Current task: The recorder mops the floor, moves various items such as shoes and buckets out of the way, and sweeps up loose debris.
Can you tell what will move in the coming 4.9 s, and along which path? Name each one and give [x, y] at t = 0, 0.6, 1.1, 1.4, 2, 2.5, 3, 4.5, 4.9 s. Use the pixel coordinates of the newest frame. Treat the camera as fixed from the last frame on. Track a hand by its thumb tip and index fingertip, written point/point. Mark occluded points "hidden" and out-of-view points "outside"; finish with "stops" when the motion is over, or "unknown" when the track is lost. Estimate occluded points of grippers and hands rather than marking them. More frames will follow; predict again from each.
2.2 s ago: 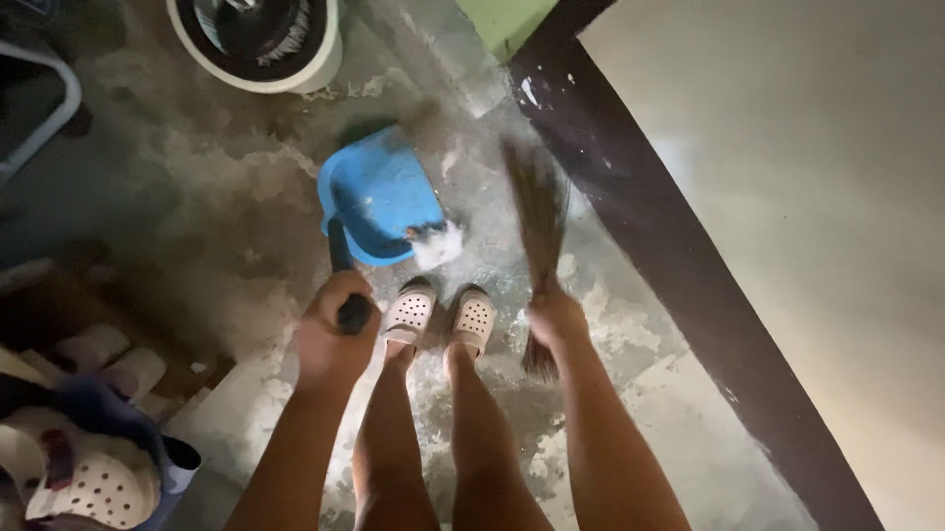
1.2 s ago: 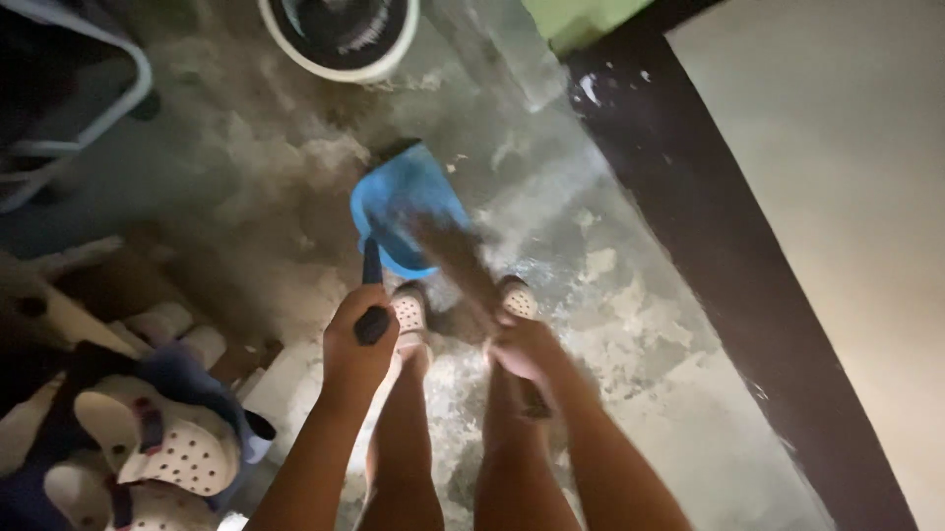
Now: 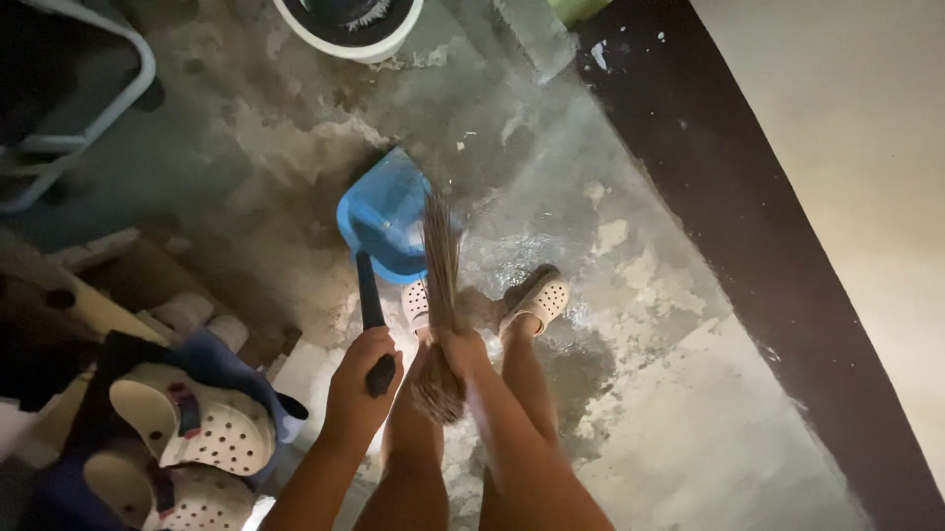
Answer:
blue dustpan with black handle: [390, 218] [394, 208] [362, 202] [350, 203] [286, 234] [413, 263] outside outside outside
brown stick broom: [442, 295] [431, 304] [501, 194] [432, 279] [391, 282] [551, 354] outside outside outside
white crumpled clump of debris: hidden hidden [375, 232] [357, 236] [310, 258] [413, 294] outside outside outside
left hand: [400, 357]/[388, 345] [395, 335]/[383, 323] [347, 329]/[332, 318] [336, 323]/[320, 313] [306, 345]/[290, 341] [323, 393]/[311, 388] outside outside outside
right hand: [445, 329]/[442, 333] [438, 347]/[438, 330] [500, 241]/[510, 232] [455, 316]/[454, 301] [411, 312]/[410, 290] [565, 407]/[569, 366] outside outside outside

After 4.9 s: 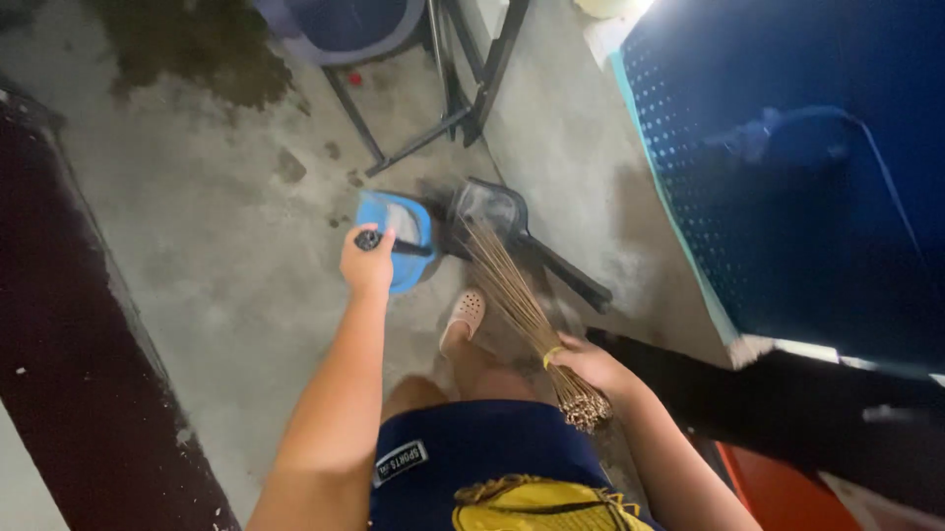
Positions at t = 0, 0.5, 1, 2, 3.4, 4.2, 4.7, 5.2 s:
blue dustpan with black handle: [396, 239] [412, 162] [430, 132] [437, 169] hidden hidden hidden hidden
brown stick broom: [527, 319] [522, 254] [496, 193] [525, 202] hidden hidden hidden hidden
white crumpled clump of debris: [403, 223] [419, 144] [435, 119] [443, 160] hidden hidden hidden hidden
left hand: [393, 237]/[375, 234] [409, 169]/[393, 173] [444, 152]/[432, 153] [465, 219]/[459, 216] outside outside outside outside
right hand: [554, 361]/[555, 344] [535, 280]/[526, 282] [500, 216]/[491, 226] [544, 270]/[534, 261] outside outside outside outside

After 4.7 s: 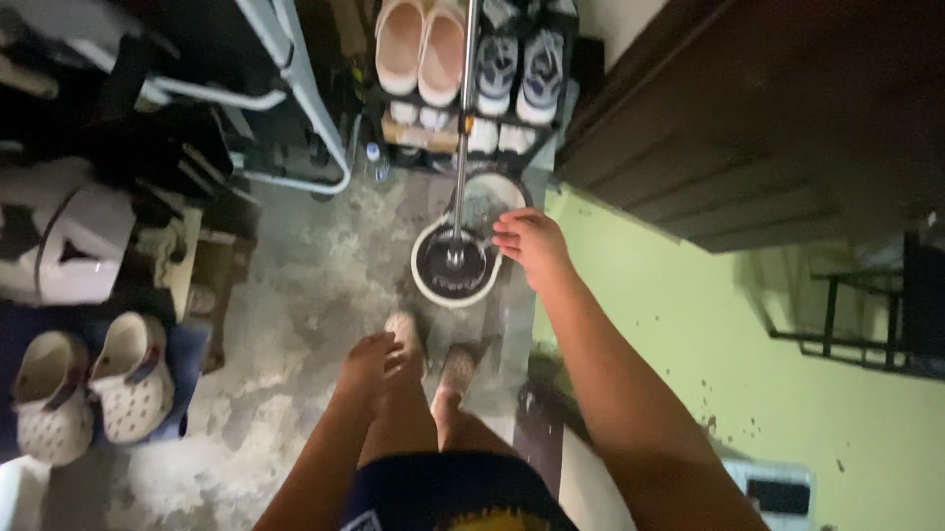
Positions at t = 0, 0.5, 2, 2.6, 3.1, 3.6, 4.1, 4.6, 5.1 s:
spin mop with metal handle: [464, 148] [473, 147] [575, 233] [603, 239] [541, 247] [543, 259] [547, 269] [529, 288] [533, 293]
left hand: [386, 337]/[393, 335] [411, 211]/[415, 202] [438, 273]/[438, 279] [429, 274]/[418, 279] [429, 273]/[416, 279] [430, 280]/[417, 286] [447, 233]/[428, 222] [474, 196]/[454, 180] [476, 189]/[458, 185]
right hand: [510, 224]/[506, 221] [460, 73]/[465, 66] [615, 99]/[615, 109] [628, 137]/[625, 142] [538, 144]/[538, 153] [529, 161]/[530, 168] [545, 180]/[548, 183] [547, 200]/[550, 208] [577, 211]/[573, 218]

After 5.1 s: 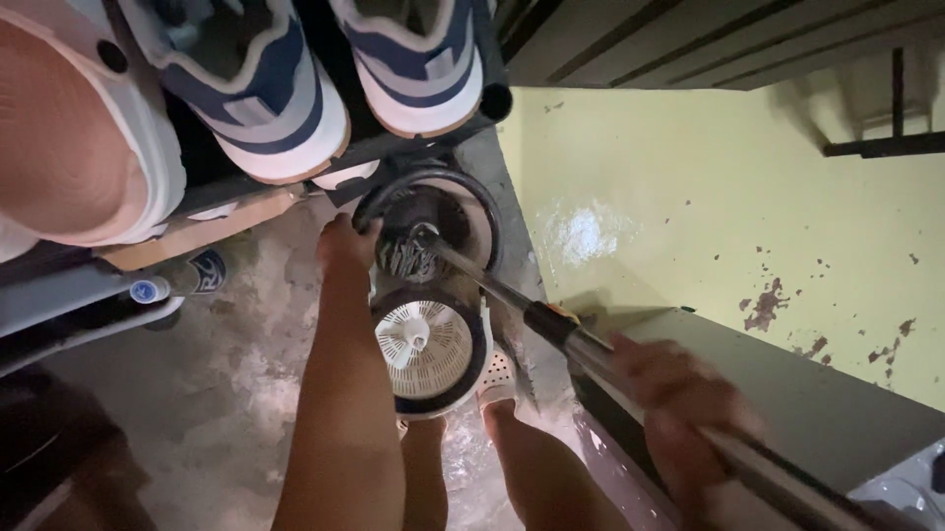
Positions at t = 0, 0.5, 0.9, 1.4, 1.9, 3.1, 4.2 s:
spin mop with metal handle: [549, 324] [496, 377] [390, 511] outside outside outside outside
white spin mop bucket: [430, 288] [410, 316] [386, 390] [386, 397] [382, 400] outside outside
left hand: [382, 219]/[349, 221] [325, 302]/[308, 317] [307, 454]/[292, 462] [268, 416]/[250, 422] [282, 435]/[265, 430] outside outside
right hand: [681, 408]/[668, 409] [603, 467]/[610, 459] outside outside outside outside outside

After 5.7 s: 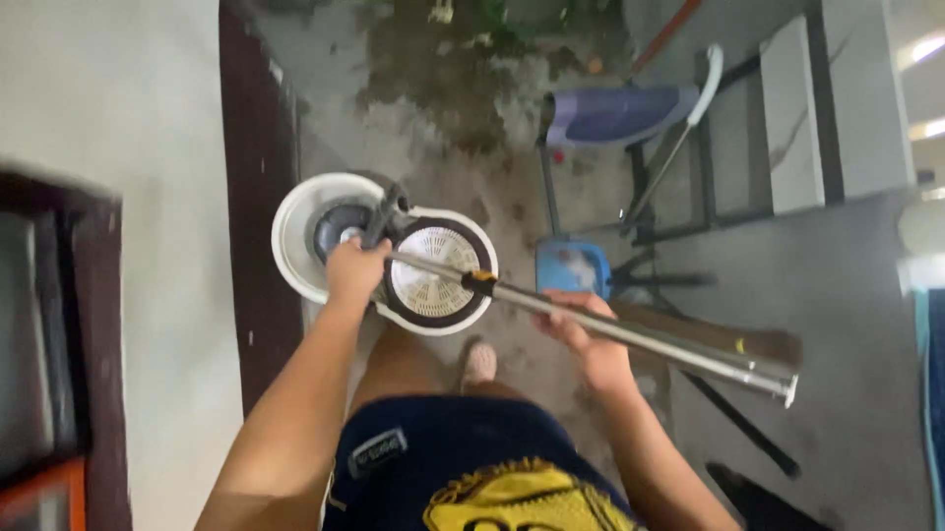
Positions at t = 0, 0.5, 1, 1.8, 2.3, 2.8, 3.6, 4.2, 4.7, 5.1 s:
spin mop with metal handle: [481, 283] [435, 133] [479, 125] [448, 53] [449, 51] [399, 10] [373, 43] [310, 73] [331, 49] outside
white spin mop bucket: [387, 255] [416, 146] [461, 158] [468, 109] stops
left hand: [388, 241]/[377, 248] [425, 156]/[420, 163] [457, 166]/[450, 170] [430, 130]/[425, 101] [452, 104]/[449, 94] [423, 4]/[409, 22] outside [395, 4]/[402, 31] [400, 18]/[406, 40] [431, 48]/[428, 36]
right hand: [558, 312]/[554, 299] [463, 178]/[466, 173] [501, 156]/[506, 155] [442, 77]/[454, 72] outside [462, 74]/[463, 56] [433, 97]/[432, 87] [444, 123]/[456, 96] [444, 69]/[453, 30] outside

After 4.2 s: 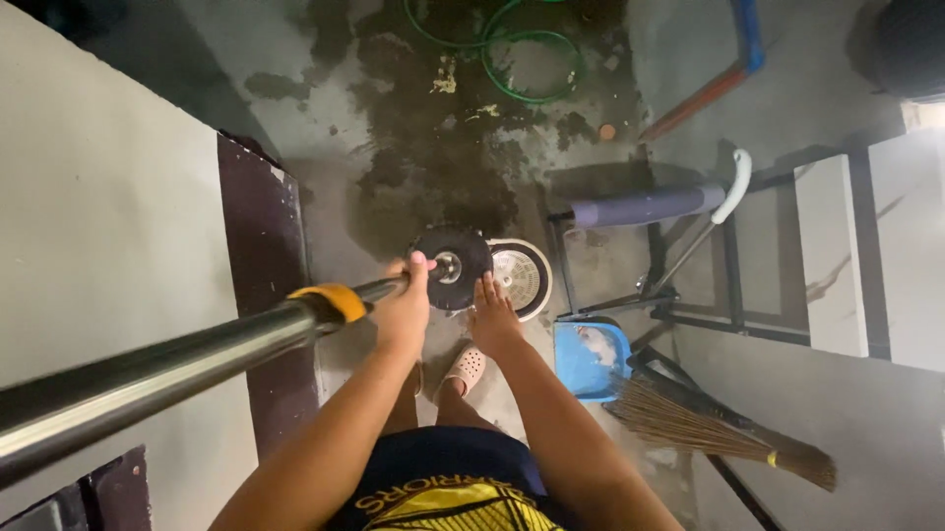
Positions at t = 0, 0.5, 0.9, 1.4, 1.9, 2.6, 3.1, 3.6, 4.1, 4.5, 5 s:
spin mop with metal handle: [332, 305] [354, 289] [431, 272] [451, 265] [452, 274] [511, 285] [466, 289] [432, 274] [379, 275] [455, 261] [431, 260]
left hand: [421, 256]/[428, 267] [426, 256]/[432, 266] [458, 271]/[453, 251] [462, 262]/[464, 259] [478, 269]/[473, 269] [423, 253]/[415, 240] [392, 272]/[391, 269] [375, 256]/[377, 254] [366, 258]/[366, 260] [357, 256]/[357, 257] [335, 262]/[335, 263]
right hand: [470, 308]/[480, 274] [473, 289]/[480, 246] [431, 314]/[392, 253] [444, 314]/[446, 273] [450, 311]/[475, 243] [502, 276]/[515, 269] [465, 286]/[474, 283] [418, 285]/[429, 278] [356, 294]/[368, 288] [466, 278]/[476, 278] [430, 267]/[438, 265]

